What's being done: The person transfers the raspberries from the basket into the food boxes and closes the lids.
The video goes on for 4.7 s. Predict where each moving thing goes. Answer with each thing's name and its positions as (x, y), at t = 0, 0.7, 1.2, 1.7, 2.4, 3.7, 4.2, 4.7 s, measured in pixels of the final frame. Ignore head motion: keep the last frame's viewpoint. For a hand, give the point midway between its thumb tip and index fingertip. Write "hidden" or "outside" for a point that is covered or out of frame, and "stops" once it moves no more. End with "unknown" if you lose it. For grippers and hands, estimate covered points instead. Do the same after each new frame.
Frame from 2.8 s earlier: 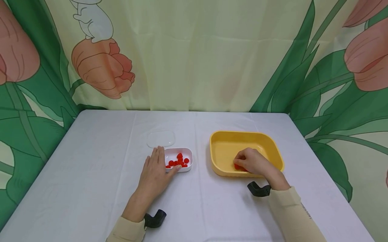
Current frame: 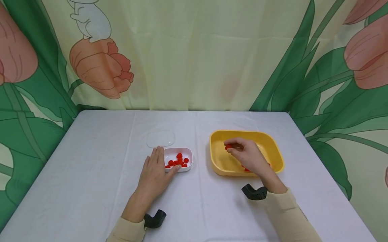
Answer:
red raspberry: (228, 147) (213, 147) (200, 149) (190, 152) (180, 155) (172, 155) stops
right hand: (229, 147) (214, 148) (200, 151) (190, 154) (180, 155) (189, 150) (207, 145) (226, 143)

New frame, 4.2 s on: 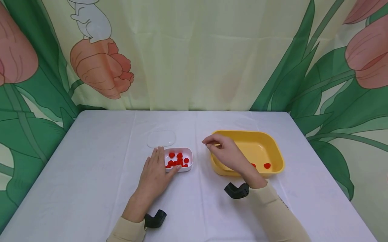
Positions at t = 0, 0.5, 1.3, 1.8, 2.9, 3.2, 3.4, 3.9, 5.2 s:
red raspberry: (253, 165) (253, 165) (253, 165) (253, 165) hidden hidden hidden (244, 160) (243, 153)
red raspberry: (245, 164) (245, 164) (245, 164) (245, 164) (245, 164) (244, 164) (241, 164) (237, 168) (237, 168)
right hand: (207, 145) (226, 143) (251, 154) (254, 160) (246, 168) (246, 168) (244, 166) (243, 164) (244, 153)

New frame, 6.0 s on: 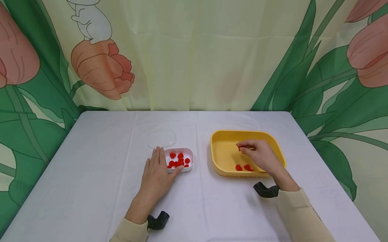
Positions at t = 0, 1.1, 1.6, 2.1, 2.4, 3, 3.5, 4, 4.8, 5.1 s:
red raspberry: (240, 149) (227, 146) (216, 145) (205, 147) (197, 149) (187, 153) (180, 156) (176, 159) stops
right hand: (242, 148) (227, 146) (217, 145) (207, 147) (198, 149) (187, 153) (182, 154) (182, 154) (200, 149) (213, 146)

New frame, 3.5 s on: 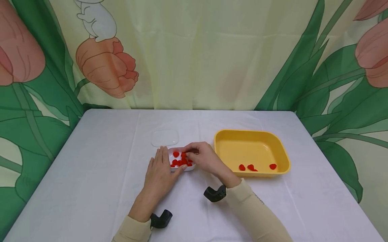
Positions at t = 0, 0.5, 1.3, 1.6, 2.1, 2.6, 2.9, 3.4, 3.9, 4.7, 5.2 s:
right hand: (185, 153) (186, 153) (204, 148) (217, 145) (236, 147) (247, 150) (251, 153) (250, 160) (247, 167) (252, 169) (254, 164)

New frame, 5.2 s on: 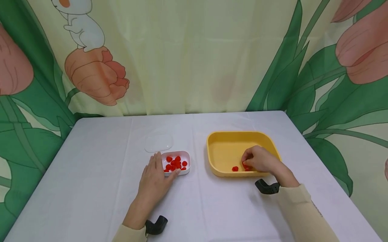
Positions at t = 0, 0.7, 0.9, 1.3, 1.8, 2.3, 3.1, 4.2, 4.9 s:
red raspberry: (245, 165) (243, 161) (242, 159) (239, 154) (232, 151) (223, 151) (203, 154) (183, 158) (181, 163)
right hand: (246, 164) (243, 160) (242, 158) (241, 152) (234, 148) (225, 148) (203, 151) (182, 156) (182, 157)

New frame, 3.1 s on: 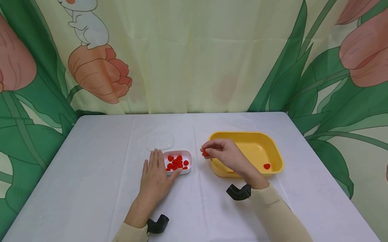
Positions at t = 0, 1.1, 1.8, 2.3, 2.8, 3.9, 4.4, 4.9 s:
red raspberry: (206, 153) (185, 157) (183, 162) stops
right hand: (205, 150) (184, 155) (184, 156) (192, 151) (209, 147) (231, 153) (235, 156) (232, 166)

